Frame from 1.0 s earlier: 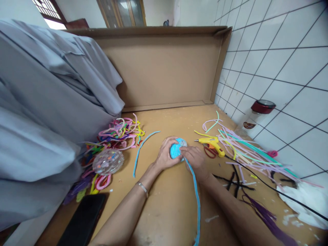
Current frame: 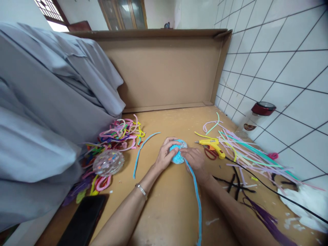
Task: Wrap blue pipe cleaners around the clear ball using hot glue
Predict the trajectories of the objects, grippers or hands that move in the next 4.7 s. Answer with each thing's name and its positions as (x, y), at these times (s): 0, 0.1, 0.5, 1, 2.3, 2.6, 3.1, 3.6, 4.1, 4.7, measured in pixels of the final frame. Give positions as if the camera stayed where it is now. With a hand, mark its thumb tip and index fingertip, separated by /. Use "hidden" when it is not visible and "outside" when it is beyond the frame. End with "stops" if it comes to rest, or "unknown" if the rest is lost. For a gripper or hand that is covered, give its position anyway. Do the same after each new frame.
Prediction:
long blue pipe cleaner: (198, 201) (199, 201) (199, 199) (200, 198) (193, 202) (203, 202) (200, 198) (204, 201) (196, 202) (184, 200)
right hand: (183, 155)/(179, 155) (183, 155)/(178, 156) (183, 156)/(178, 156) (183, 155)/(178, 155) (184, 157)/(179, 154) (182, 157)/(179, 157) (183, 158)/(178, 156) (183, 157)/(179, 156) (183, 159)/(177, 157) (200, 151)/(196, 148)

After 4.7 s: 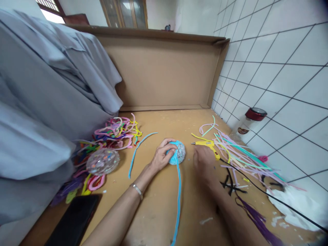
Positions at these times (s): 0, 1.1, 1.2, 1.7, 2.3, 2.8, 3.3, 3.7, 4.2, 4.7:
red-handled scissors: (205, 152) (205, 152) (205, 152) (204, 151) (199, 154) (199, 149) (189, 152) (187, 154) (190, 159) (196, 155)
left hand: (174, 150)/(178, 150) (177, 152)/(177, 150) (177, 152)/(177, 150) (177, 151)/(177, 150) (176, 151)/(177, 150) (177, 151)/(177, 149) (176, 151)/(173, 147) stops
right hand: (197, 152)/(193, 149) (205, 154)/(204, 154) (206, 152)/(205, 153) (209, 145)/(208, 148) (200, 158)/(199, 164) (202, 156)/(196, 147) (196, 155)/(188, 150) (193, 156)/(186, 152) (191, 162)/(184, 156) (197, 157)/(197, 156)

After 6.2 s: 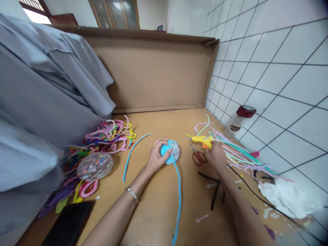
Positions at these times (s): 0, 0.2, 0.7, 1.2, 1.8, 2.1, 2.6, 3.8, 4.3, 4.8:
long blue pipe cleaner: (180, 199) (180, 196) (180, 199) (180, 201) (180, 198) (184, 200) (192, 194) (194, 196) (195, 192) (196, 191)

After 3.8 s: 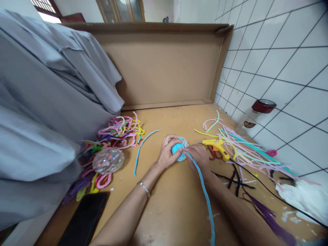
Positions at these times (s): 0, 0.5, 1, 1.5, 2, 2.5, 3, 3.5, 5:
long blue pipe cleaner: (206, 194) (207, 190) (208, 189) (211, 190) (216, 189) (216, 189) (216, 189) (213, 189) (201, 194)

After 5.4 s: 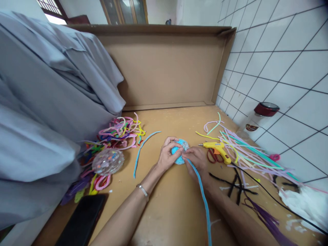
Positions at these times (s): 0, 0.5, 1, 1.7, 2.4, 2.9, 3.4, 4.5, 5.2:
long blue pipe cleaner: (204, 197) (225, 193) (221, 194) (217, 195) (204, 198) (196, 201) (198, 201) (201, 201) (204, 201)

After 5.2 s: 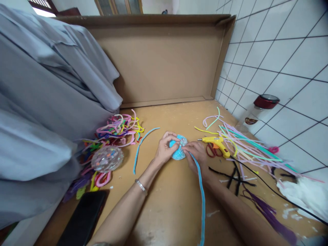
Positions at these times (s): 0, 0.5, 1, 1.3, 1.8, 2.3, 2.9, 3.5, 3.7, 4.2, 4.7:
long blue pipe cleaner: (202, 194) (194, 197) (200, 194) (201, 194) (204, 193) (205, 193) (205, 193) (209, 191) (208, 191) (226, 186) (200, 188)
left hand: (178, 143)/(179, 142) (178, 143)/(179, 143) (175, 142)/(179, 141) (174, 142)/(181, 142) (174, 142)/(181, 139) (174, 143)/(182, 142) (178, 144)/(180, 141) (178, 144)/(182, 143) (181, 148)/(182, 144) (188, 159)/(184, 144) (185, 154)/(184, 143)

